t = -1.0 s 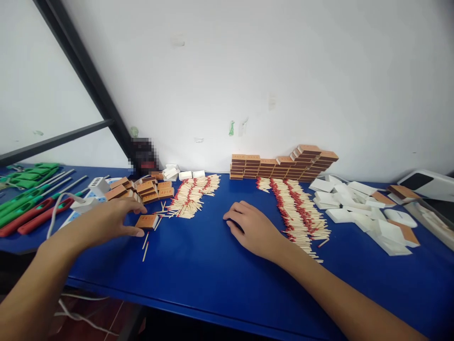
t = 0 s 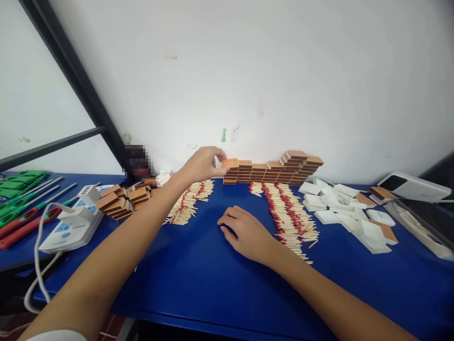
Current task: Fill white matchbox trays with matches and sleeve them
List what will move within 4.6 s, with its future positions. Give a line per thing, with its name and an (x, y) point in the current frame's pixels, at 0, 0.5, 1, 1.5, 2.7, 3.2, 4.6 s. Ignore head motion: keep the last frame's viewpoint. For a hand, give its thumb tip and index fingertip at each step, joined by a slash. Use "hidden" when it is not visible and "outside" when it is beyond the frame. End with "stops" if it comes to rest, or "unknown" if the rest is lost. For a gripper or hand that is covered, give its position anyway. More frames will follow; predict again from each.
brown matchbox: (230, 164) (245, 161) stops
brown matchbox: hidden hidden hidden hidden (194, 159) (232, 157) (232, 158)
left hand: (226, 171)/(225, 164) (240, 164)/(241, 162) (242, 170)/(244, 165) unknown

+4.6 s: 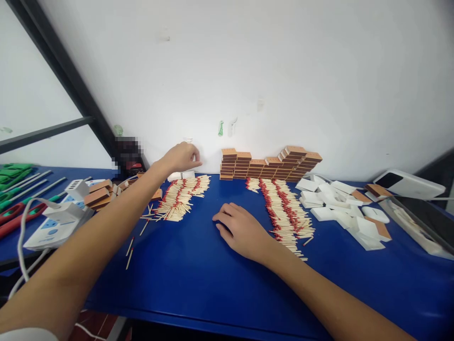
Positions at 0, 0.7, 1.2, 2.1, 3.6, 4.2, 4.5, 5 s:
white matchbox tray: (188, 174) (190, 175) (190, 175) (185, 173) (211, 218) (214, 214) stops
red-tipped match: (129, 259) (129, 259) (129, 259) (129, 259) (135, 248) (138, 244) (141, 240) hidden
red-tipped match: (130, 247) (130, 247) (130, 247) (130, 247) hidden hidden (148, 239) (164, 236)
left hand: (202, 164)/(198, 164) (185, 179)/(186, 179) (184, 181)/(186, 182) (184, 176)/(185, 176) (140, 255)/(133, 253) (146, 251)/(137, 251) (135, 246)/(142, 235) (163, 230)/(159, 235)
right hand: (219, 224)/(214, 224) (220, 224)/(214, 224) (220, 224)/(214, 224) (220, 225)/(214, 224) (220, 222)/(219, 226) (219, 214)/(220, 220) (219, 215)/(220, 223) (223, 213)/(224, 220)

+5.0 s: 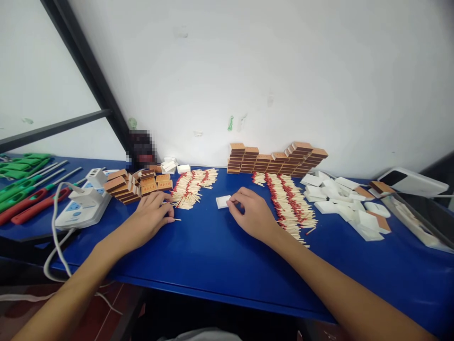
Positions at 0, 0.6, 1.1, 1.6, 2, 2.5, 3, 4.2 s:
white matchbox tray: (223, 202) (225, 203) (224, 201) (224, 202) (225, 202) (226, 204) (193, 166) (202, 187)
left hand: (175, 215)/(171, 219) (226, 196)/(222, 196) (221, 195)/(219, 196) (226, 191)/(226, 195) (225, 195)/(224, 194) (225, 211)/(224, 203) (189, 175)/(189, 165) (197, 193)/(201, 184)
right hand: (231, 201)/(232, 208) (237, 203)/(229, 200) (231, 201)/(229, 204) (235, 198)/(229, 196) (239, 200)/(230, 198) (229, 209)/(229, 210) (211, 203)/(210, 207) (212, 190)/(212, 194)

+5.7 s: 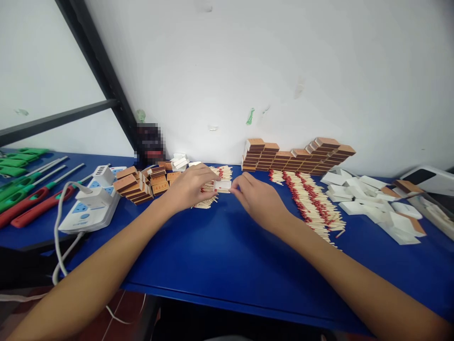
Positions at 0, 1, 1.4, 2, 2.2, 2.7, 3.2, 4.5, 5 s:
white matchbox tray: (223, 186) (242, 253) (240, 244) (236, 234) (234, 228) (234, 227) (233, 226) (232, 227) (230, 218)
red-tipped match: hidden (200, 209) (226, 208) (231, 210) (231, 209) (232, 211) (234, 210) (233, 211) (231, 215)
left hand: (218, 191)/(221, 182) (235, 264)/(238, 246) (234, 254)/(233, 238) (231, 246)/(227, 229) (228, 237)/(227, 223) (227, 235)/(226, 222) (227, 235)/(225, 222) (226, 236)/(224, 222) (225, 227)/(223, 214)
right hand: (230, 192)/(233, 193) (204, 211)/(207, 211) (232, 207)/(236, 210) (236, 210)/(237, 212) (236, 209)/(236, 209) (237, 211)/(238, 212) (240, 210)/(242, 212) (240, 209)/(242, 210) (239, 214)/(243, 216)

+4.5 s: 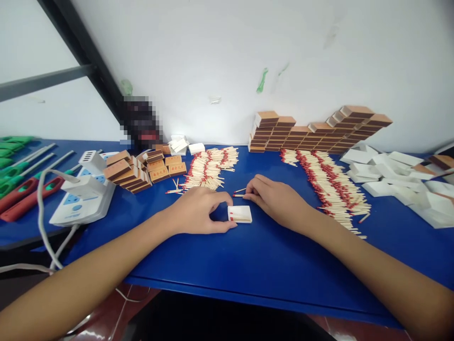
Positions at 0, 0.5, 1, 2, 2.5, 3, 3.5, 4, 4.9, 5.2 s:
white matchbox tray: (240, 214) (236, 204) (239, 216) (231, 228) (225, 209) (232, 227) (230, 223) (234, 227) (228, 216) (228, 215)
red-tipped match: hidden hidden hidden (216, 195) (225, 200) hidden hidden hidden hidden hidden
pair of red-tipped matches: hidden hidden hidden hidden hidden hidden (222, 181) (217, 182) (233, 186) (232, 185)
left hand: (233, 224)/(230, 208) (231, 214)/(228, 200) (233, 227)/(228, 211) (226, 242)/(218, 224) (220, 221)/(213, 207) (225, 239)/(219, 223) (224, 234)/(218, 219) (226, 237)/(221, 222) (221, 226)/(218, 213) (221, 225)/(218, 212)
right hand: (247, 194)/(249, 195) (247, 200)/(251, 202) (246, 192)/(245, 191) (221, 194)/(224, 196) (233, 196)/(233, 200) (223, 188)/(224, 183) (226, 184)/(229, 188) (222, 184)/(225, 187) (241, 185)/(242, 188) (235, 187)/(236, 188)

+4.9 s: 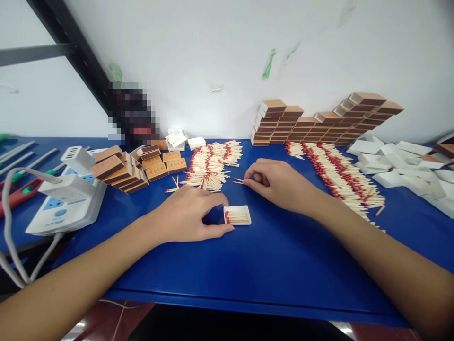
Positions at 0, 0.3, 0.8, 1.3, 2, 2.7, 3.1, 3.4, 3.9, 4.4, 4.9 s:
white matchbox tray: (237, 215) (236, 213) (234, 209) (234, 207) (234, 207) (236, 213) (236, 212) (233, 206) (233, 209) stops
red-tipped match: hidden hidden hidden hidden (226, 174) (233, 179) (239, 186) (234, 201) (232, 206) hidden hidden
left hand: (231, 226)/(225, 211) (231, 225)/(225, 210) (229, 219)/(223, 206) (229, 218)/(223, 205) (228, 218)/(222, 205) (230, 223)/(224, 208) (229, 222)/(224, 207) (227, 217)/(222, 204) (228, 218)/(221, 206) (229, 220)/(223, 207) (230, 221)/(224, 208)
right hand: (248, 180)/(249, 183) (242, 183)/(243, 184) (243, 182)/(247, 186) (243, 183)/(244, 186) (230, 183)/(233, 187) (243, 180)/(245, 184) (247, 186)/(250, 189) (242, 201)/(247, 204) (236, 205)/(244, 210) (234, 186)/(237, 188) (236, 180)/(242, 184)

